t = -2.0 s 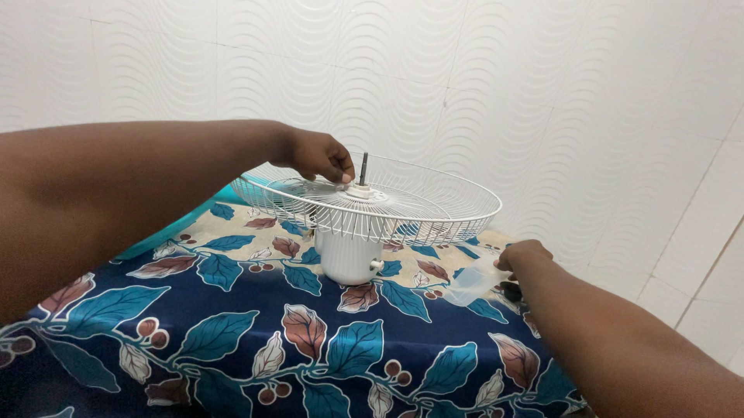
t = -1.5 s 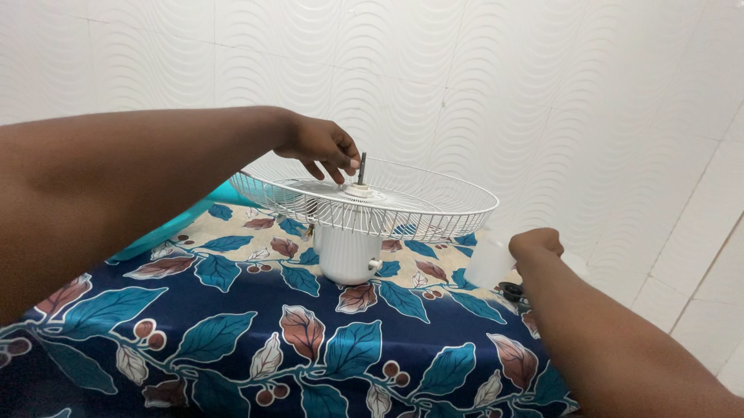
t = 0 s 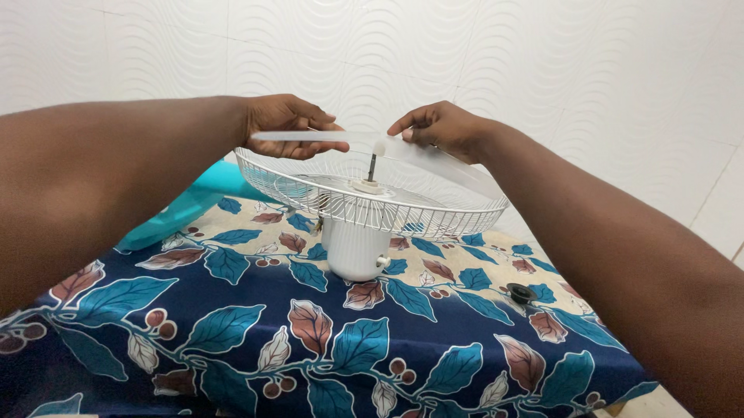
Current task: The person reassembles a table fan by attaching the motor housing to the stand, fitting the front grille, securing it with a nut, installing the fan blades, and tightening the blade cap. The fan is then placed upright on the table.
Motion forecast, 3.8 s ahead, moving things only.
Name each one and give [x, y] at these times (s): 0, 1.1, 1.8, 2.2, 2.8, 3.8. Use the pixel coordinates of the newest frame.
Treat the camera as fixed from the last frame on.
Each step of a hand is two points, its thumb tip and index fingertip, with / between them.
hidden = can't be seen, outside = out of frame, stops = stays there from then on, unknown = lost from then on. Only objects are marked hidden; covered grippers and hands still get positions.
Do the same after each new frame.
translucent plastic fan blades: [379, 146] [372, 164] [371, 165] stops
left hand: [329, 116]/[340, 138] [328, 158]/[339, 165] [339, 137]/[329, 143] [356, 140]/[343, 148] [346, 149]/[322, 155] [345, 155]/[318, 159]
right hand: [403, 141]/[392, 138] [391, 156]/[380, 156] [378, 157]/[394, 160] [373, 153]/[396, 158] [368, 156]/[400, 154] [371, 160]/[389, 160]

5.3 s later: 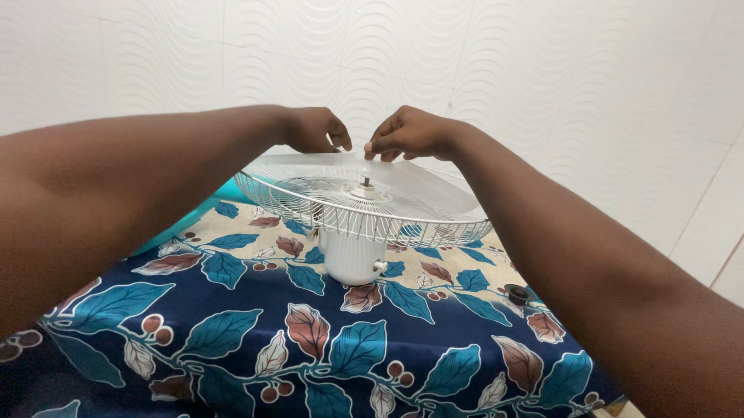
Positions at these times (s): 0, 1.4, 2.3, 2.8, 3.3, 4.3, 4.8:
black blade cap: [516, 294] [516, 294] [516, 294] [516, 294] [516, 292] [475, 146] [377, 143]
left hand: [340, 158]/[348, 148] [429, 142]/[419, 130] [550, 244]/[547, 232] [459, 273]/[459, 263] [467, 284]/[464, 271] [460, 127]/[451, 140] [370, 155]/[367, 155]
right hand: [369, 149]/[369, 157] [437, 129]/[441, 137] [512, 216]/[510, 221] [499, 265]/[497, 270] [488, 301]/[505, 276] [473, 135]/[467, 145] [372, 122]/[376, 140]

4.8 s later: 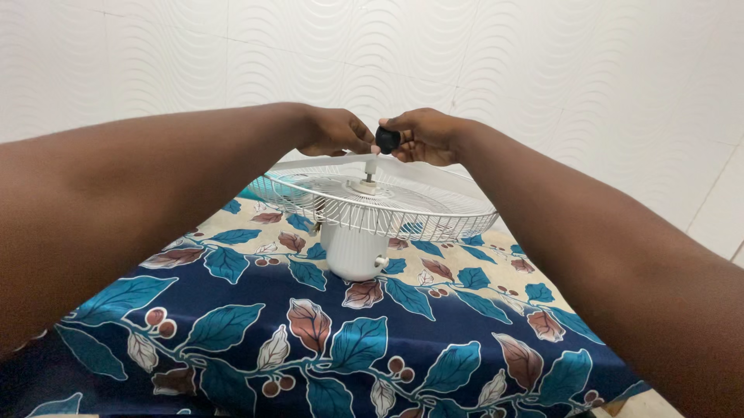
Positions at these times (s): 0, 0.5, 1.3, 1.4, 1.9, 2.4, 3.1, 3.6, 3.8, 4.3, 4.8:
left hand: [377, 151]/[373, 152] [369, 147]/[371, 135] [368, 121]/[365, 134] [368, 123]/[365, 134] [368, 136]/[363, 138] [366, 143]/[367, 145] [369, 151]/[369, 144] [363, 152]/[368, 143] [362, 151]/[370, 142] [362, 147]/[367, 142] [366, 146]/[367, 144]
right hand: [380, 119]/[383, 137] [376, 126]/[377, 136] [382, 126]/[376, 133] [383, 124]/[376, 133] [383, 137]/[375, 131] [383, 136]/[376, 137] [385, 135]/[378, 138] [388, 135]/[379, 135] [386, 134]/[376, 137] stops

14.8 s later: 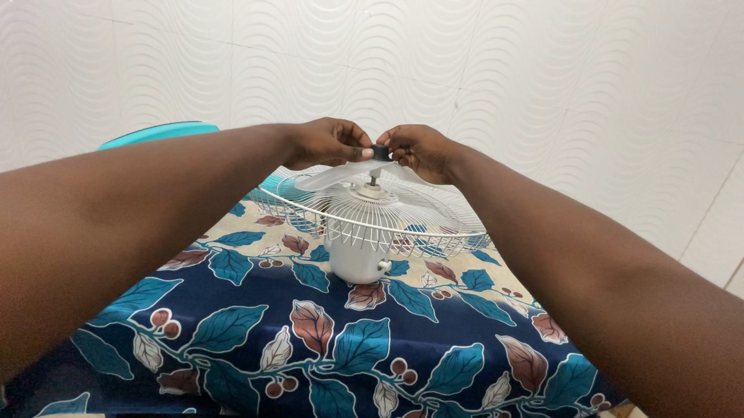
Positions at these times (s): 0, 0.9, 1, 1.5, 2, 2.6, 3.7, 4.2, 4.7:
right hand: [391, 144]/[380, 144] [388, 142]/[380, 144] [389, 145]/[379, 144] [388, 145]/[379, 144] [389, 147]/[379, 144] [387, 145]/[379, 142] [382, 150]/[379, 135] [372, 152]/[377, 149] [375, 150]/[379, 148]

